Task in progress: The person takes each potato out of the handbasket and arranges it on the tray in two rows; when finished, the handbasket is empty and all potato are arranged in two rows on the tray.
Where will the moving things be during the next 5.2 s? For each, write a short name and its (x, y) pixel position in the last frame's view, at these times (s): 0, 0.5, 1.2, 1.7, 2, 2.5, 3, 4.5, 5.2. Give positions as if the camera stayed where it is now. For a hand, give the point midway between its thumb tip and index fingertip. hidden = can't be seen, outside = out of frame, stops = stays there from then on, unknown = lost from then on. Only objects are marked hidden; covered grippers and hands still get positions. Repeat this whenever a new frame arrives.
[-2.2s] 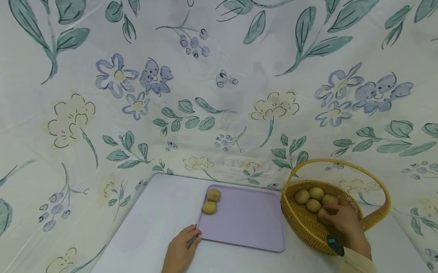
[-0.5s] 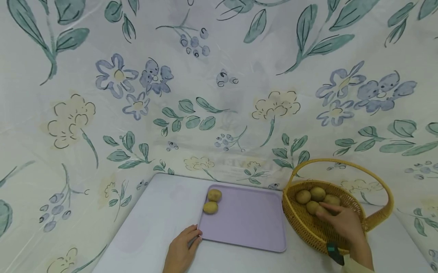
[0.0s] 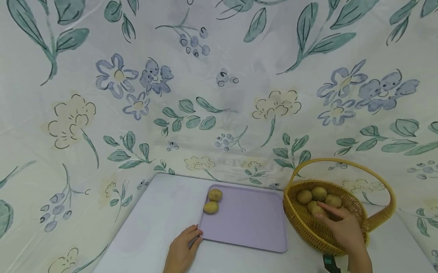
yellow-brown potato: (318, 212) (306, 212) (277, 207) (253, 208) (238, 210) (221, 212) (214, 212) (209, 217) (208, 218)
right hand: (312, 208) (299, 208) (268, 206) (245, 206) (230, 207) (213, 210) (204, 209) (198, 217) (198, 219)

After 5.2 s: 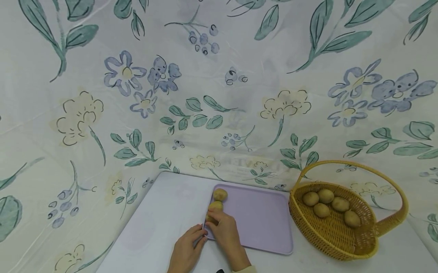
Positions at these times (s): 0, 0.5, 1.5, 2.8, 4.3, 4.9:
right hand: (203, 219) (202, 218) (237, 203) (315, 194) (316, 209) (311, 210)

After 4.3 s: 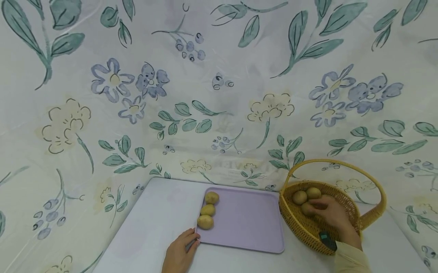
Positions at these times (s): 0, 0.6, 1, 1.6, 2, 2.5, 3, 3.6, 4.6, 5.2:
yellow-brown potato: (308, 209) (306, 213) (306, 214) (303, 213) (302, 210) (302, 207) (301, 209) (290, 216) (256, 219) (237, 222)
right hand: (304, 207) (300, 208) (298, 211) (297, 209) (297, 208) (298, 205) (296, 206) (285, 214) (250, 218) (230, 221)

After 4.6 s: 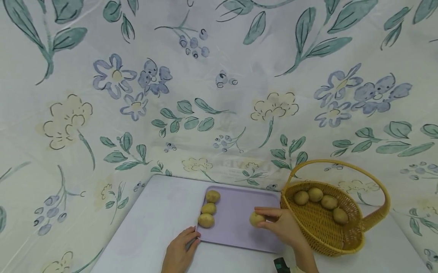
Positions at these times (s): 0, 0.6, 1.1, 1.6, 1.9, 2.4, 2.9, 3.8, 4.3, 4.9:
yellow-brown potato: (257, 219) (239, 221) (217, 227) (209, 230) stops
right hand: (252, 218) (231, 220) (210, 227) (202, 231) (200, 232) (200, 233) (199, 233) (199, 233) (198, 232) (216, 217)

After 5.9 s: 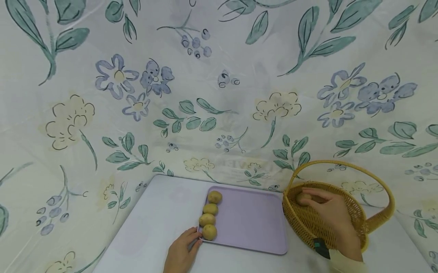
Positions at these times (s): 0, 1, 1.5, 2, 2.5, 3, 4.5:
yellow-brown potato: hidden hidden (341, 217) (338, 218) (315, 221) (307, 224) (305, 221)
right hand: (298, 194) (326, 203) (327, 208) (330, 203) (319, 202) (304, 216) (299, 222)

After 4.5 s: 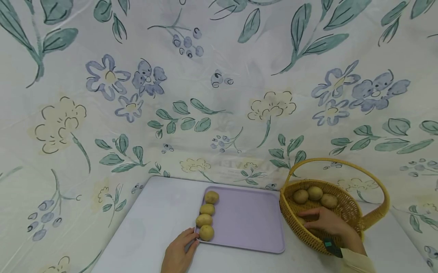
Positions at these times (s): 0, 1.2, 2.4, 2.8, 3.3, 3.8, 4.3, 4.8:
yellow-brown potato: (302, 221) (301, 216) (296, 206) (289, 203) (279, 199) (266, 197) (253, 196) (244, 198)
right hand: (295, 221) (295, 216) (291, 202) (284, 200) (273, 197) (259, 196) (247, 195) (237, 197)

